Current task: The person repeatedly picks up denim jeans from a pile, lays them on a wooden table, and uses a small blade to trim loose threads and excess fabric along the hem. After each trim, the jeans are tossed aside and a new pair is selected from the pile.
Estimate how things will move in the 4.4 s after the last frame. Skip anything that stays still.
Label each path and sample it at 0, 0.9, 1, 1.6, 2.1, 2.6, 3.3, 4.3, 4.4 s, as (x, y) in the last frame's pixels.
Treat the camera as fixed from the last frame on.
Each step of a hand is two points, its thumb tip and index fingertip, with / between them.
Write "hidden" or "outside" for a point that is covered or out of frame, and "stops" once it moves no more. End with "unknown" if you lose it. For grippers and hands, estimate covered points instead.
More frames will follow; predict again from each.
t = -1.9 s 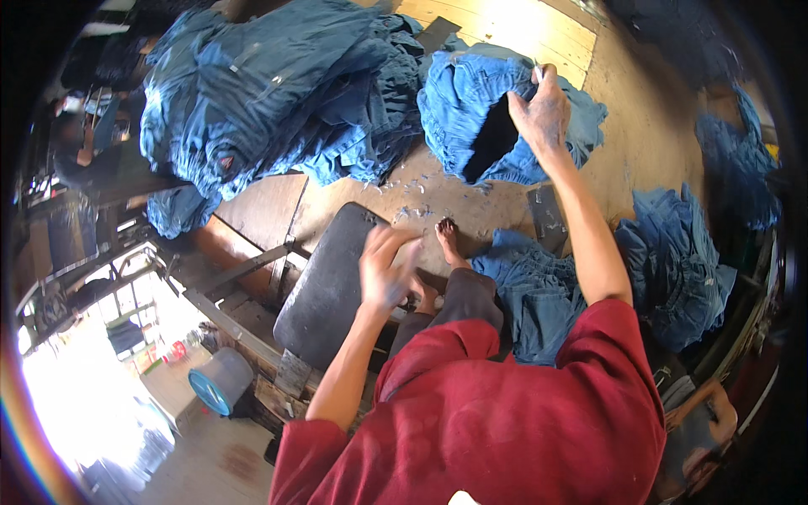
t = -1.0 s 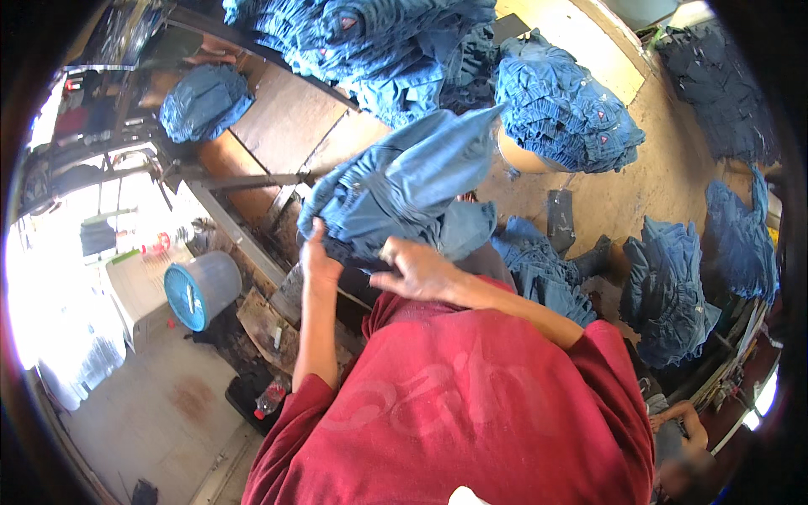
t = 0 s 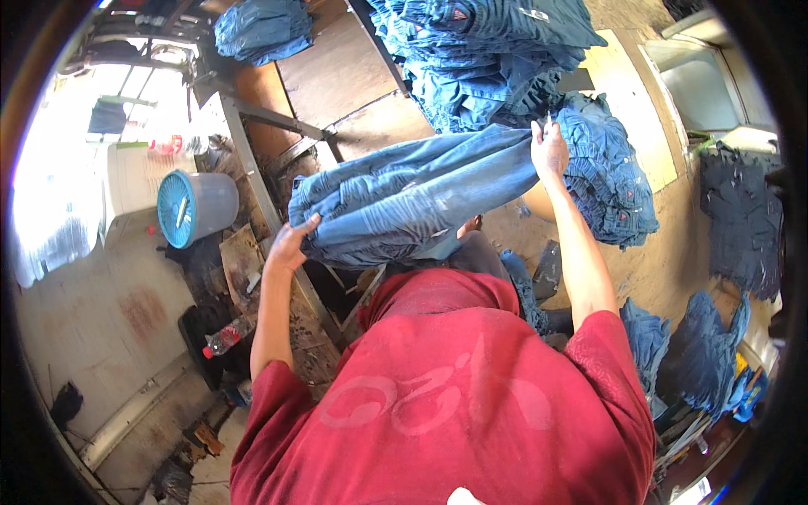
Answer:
small trimming blade: (547, 125) (534, 159) (536, 158) (532, 185) (514, 193) (543, 182) (409, 179) (416, 202) (411, 179)
left hand: (316, 217)/(322, 209) (358, 117)/(358, 111) (307, 56)/(294, 34) (361, 192)/(334, 154) (374, 187)/(370, 172) (407, 166)/(400, 154) (411, 166)/(406, 165) stops
right hand: (533, 124)/(547, 133) (520, 148)/(535, 156) (520, 150)/(535, 158) (510, 185)/(530, 186) (496, 196)/(512, 194) (531, 175)/(543, 181) (410, 188)/(409, 175) (417, 210)/(413, 202) (413, 191)/(409, 182)

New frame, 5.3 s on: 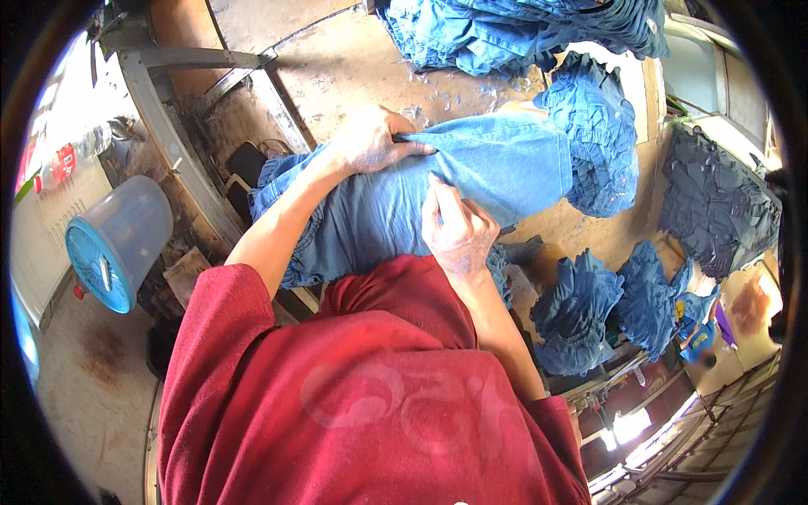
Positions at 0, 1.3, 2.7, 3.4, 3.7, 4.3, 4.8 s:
blue denim jeans with elastic waistband: (407, 192) (409, 190) (411, 192) (406, 195) (407, 194) (413, 196) (425, 193)
small trimming blade: (436, 177) (437, 180) (443, 184) (432, 172) (434, 194) (439, 228) (447, 213)
left hand: (426, 152)/(407, 143) (428, 152)/(410, 143) (430, 152)/(415, 139) (431, 151)/(416, 142) (432, 150)/(417, 141) (429, 150)/(407, 141) (398, 217)/(394, 210)
right hand: (436, 194)/(434, 183) (441, 194)/(439, 188) (445, 199)/(444, 195) (433, 187)/(431, 182) (436, 209)/(432, 200) (441, 237)/(440, 229) (440, 203)/(447, 199)

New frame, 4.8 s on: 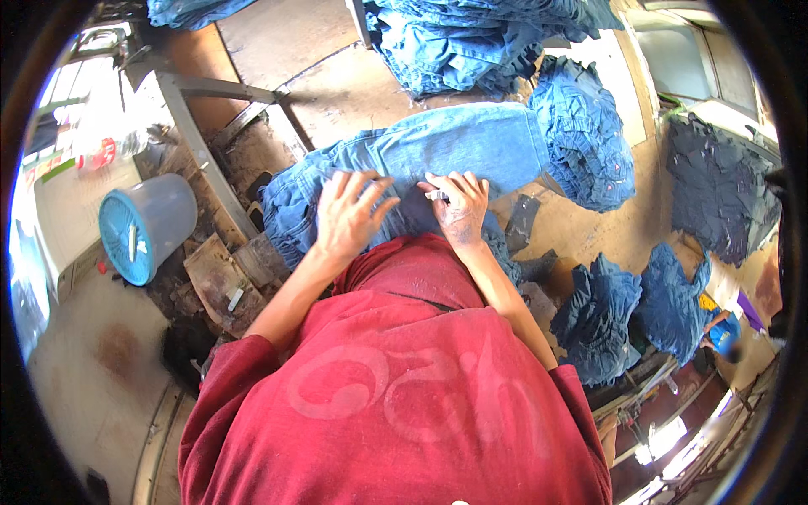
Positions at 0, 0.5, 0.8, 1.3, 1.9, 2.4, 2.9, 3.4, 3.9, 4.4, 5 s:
blue denim jeans with elastic waistband: (404, 162) (407, 179) (404, 179) (404, 173) (402, 166) (401, 170) (407, 197) (407, 197) (403, 175) (407, 183) (406, 189)
small trimming blade: (436, 194) (457, 181) (435, 178) (445, 167) (440, 166) (441, 171) (459, 177) (526, 163) (571, 174) (532, 189) (500, 213)
left hand: (389, 196)/(385, 188) (391, 208)/(385, 203) (390, 211)/(387, 205) (396, 194)/(385, 181) (389, 186)/(380, 181) (383, 184)/(374, 179) (418, 224)/(407, 218) (467, 261)/(453, 262) (443, 200)/(425, 185) (409, 200)/(411, 202) (412, 207)/(416, 211)
right hand: (428, 187)/(434, 181) (443, 180)/(452, 184) (411, 186)/(416, 191) (420, 176)/(419, 174) (418, 171)/(417, 173) (417, 178)/(418, 179) (438, 174)/(437, 173) (507, 151)/(506, 161) (576, 179)/(575, 166) (511, 186)/(523, 177) (488, 208)/(486, 211)

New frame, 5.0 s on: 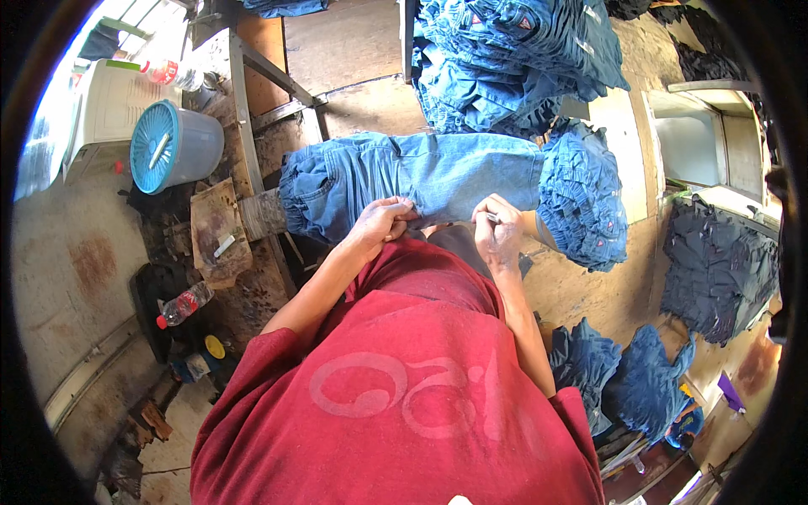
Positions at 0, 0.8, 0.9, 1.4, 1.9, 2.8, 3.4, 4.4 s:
small trimming blade: (489, 217) (454, 211) (456, 212) (453, 213) (500, 214) (430, 205) (424, 200) (424, 207)
left hand: (412, 200)/(414, 206) (419, 205)/(416, 212) (415, 203)/(413, 214) (417, 205)/(415, 219) (394, 223)/(411, 180) (387, 234)/(412, 189) (395, 234)/(412, 192) (386, 241)/(415, 193)
right hand: (478, 211)/(477, 213) (439, 201)/(447, 218) (440, 203)/(447, 219) (441, 205)/(447, 221) (493, 222)/(509, 215) (434, 196)/(444, 205) (428, 219)/(426, 216) (421, 232)/(422, 219)

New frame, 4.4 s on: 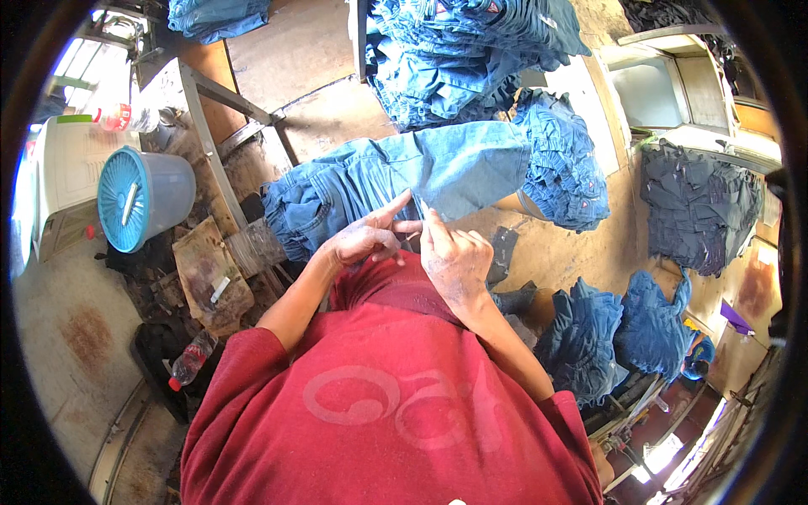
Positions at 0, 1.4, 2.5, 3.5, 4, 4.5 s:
blue denim jeans with elastic waistband: (398, 174) (397, 180) (398, 181) (416, 175) (445, 166) (467, 166)
small trimming blade: (424, 207) (452, 209) (449, 205) (543, 186) (536, 159) (530, 136)
left hand: (390, 249)/(406, 194) (407, 212)/(416, 223) (412, 229)/(413, 212) (293, 155)/(284, 170) (314, 246)/(282, 252) (325, 191)/(305, 156)
right hand: (425, 233)/(424, 219) (433, 216)/(430, 221) (444, 211)/(446, 212) (538, 201)/(543, 181) (523, 160)/(529, 169) (524, 132)/(525, 136)

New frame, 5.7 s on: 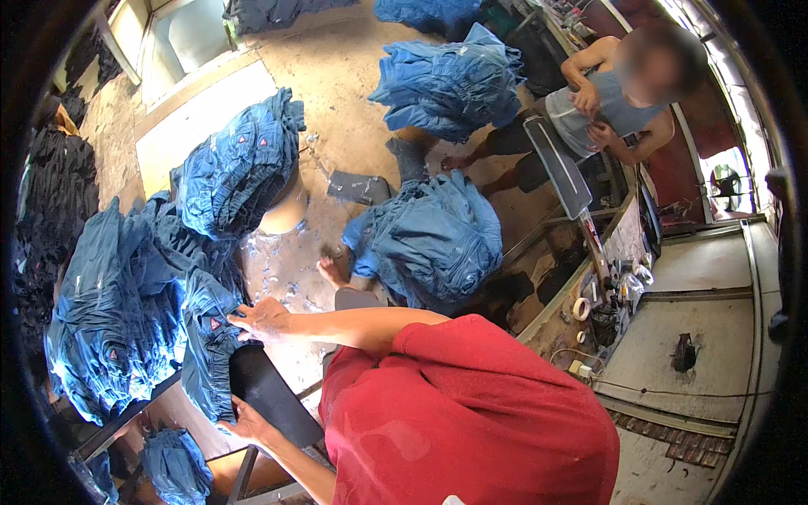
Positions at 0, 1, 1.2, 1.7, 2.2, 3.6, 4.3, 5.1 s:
blue denim jeans with elastic waistband: (208, 341) (229, 335) (229, 335) (229, 335) (229, 335) (229, 335) (229, 335) (260, 379)
small trimming blade: hidden hidden (318, 245) (455, 285) (491, 348) (484, 293) (267, 188) (226, 236)
left hand: (215, 421)/(216, 405) (266, 422)/(242, 423) (265, 372)/(256, 368) (282, 298)/(273, 294) (277, 282)/(275, 293) (283, 270)/(281, 263) (240, 344)/(211, 351) (340, 420)/(302, 415)
right hand: (244, 345)/(231, 319) (276, 283)/(276, 298) (311, 240)/(310, 256) (450, 278)/(457, 282) (486, 354)/(490, 354) (469, 292)/(471, 298) (267, 215)/(272, 202) (226, 239)/(218, 227)

